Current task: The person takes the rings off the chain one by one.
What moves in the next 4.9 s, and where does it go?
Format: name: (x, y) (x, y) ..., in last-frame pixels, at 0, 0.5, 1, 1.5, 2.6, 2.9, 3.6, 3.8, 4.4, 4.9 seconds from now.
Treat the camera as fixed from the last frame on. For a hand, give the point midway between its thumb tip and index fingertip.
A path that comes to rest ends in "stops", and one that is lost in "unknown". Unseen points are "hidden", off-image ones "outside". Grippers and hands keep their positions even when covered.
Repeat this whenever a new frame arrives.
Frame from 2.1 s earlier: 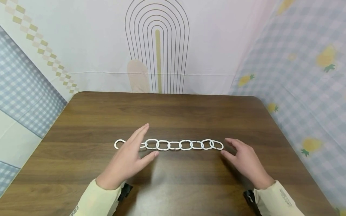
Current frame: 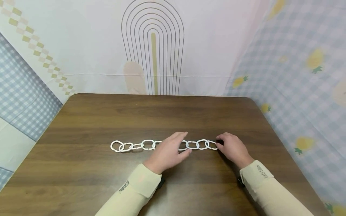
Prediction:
white plastic ring: (212, 145) (212, 145) (212, 145) (212, 145) (212, 146) (211, 145) (210, 144) (210, 145) (209, 143) (203, 141)
white plastic ring: (203, 144) (203, 144) (203, 144) (203, 144) (206, 144) (205, 144) (204, 140) (205, 141) (203, 139) (199, 137)
left hand: (190, 140) (197, 142) (200, 143) (202, 144) (203, 141) (204, 141) (204, 139) (204, 139) (201, 139) (199, 138)
right hand: (217, 142) (216, 143) (215, 143) (214, 144) (215, 144) (216, 144) (213, 142) (213, 144) (212, 142) (207, 139)

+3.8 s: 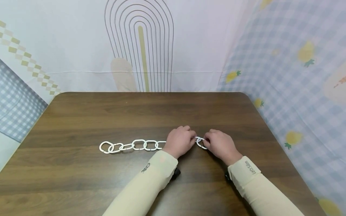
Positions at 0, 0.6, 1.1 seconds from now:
white plastic ring: (203, 143) (201, 141) (195, 139)
right hand: (205, 142) (204, 140) (199, 138)

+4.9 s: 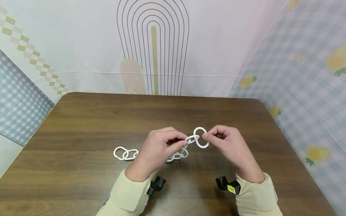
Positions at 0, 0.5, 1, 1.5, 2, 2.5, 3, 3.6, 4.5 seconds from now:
white plastic ring: (201, 137) (201, 137) (204, 136) (205, 134) (206, 133) (208, 132) (209, 132) (211, 132) (214, 134)
right hand: (205, 138) (205, 138) (208, 136) (208, 135) (210, 134) (212, 132) (213, 132) (214, 132) (217, 134)

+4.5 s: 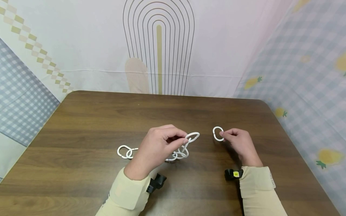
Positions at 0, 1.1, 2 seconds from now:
white plastic ring: (218, 134) (222, 139) (224, 139)
right hand: (222, 134) (226, 141) (227, 142)

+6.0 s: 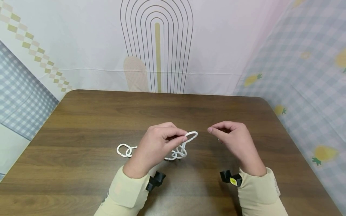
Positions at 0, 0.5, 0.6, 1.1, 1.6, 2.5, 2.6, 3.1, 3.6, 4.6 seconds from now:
right hand: (210, 130) (207, 131) (206, 131) (200, 135) (193, 139) (192, 139) (192, 139) (195, 137) (197, 134) (200, 130)

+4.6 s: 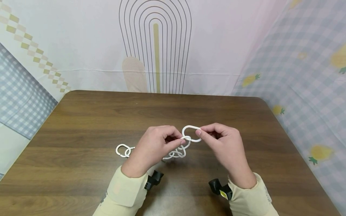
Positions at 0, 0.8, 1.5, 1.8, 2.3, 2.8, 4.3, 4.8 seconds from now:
white plastic ring: (192, 134) (190, 135) (192, 134) (191, 134) (195, 132) (198, 128) (217, 124) (222, 125)
right hand: (199, 130) (197, 133) (198, 133) (199, 132) (202, 131) (206, 130) (223, 129) (229, 130)

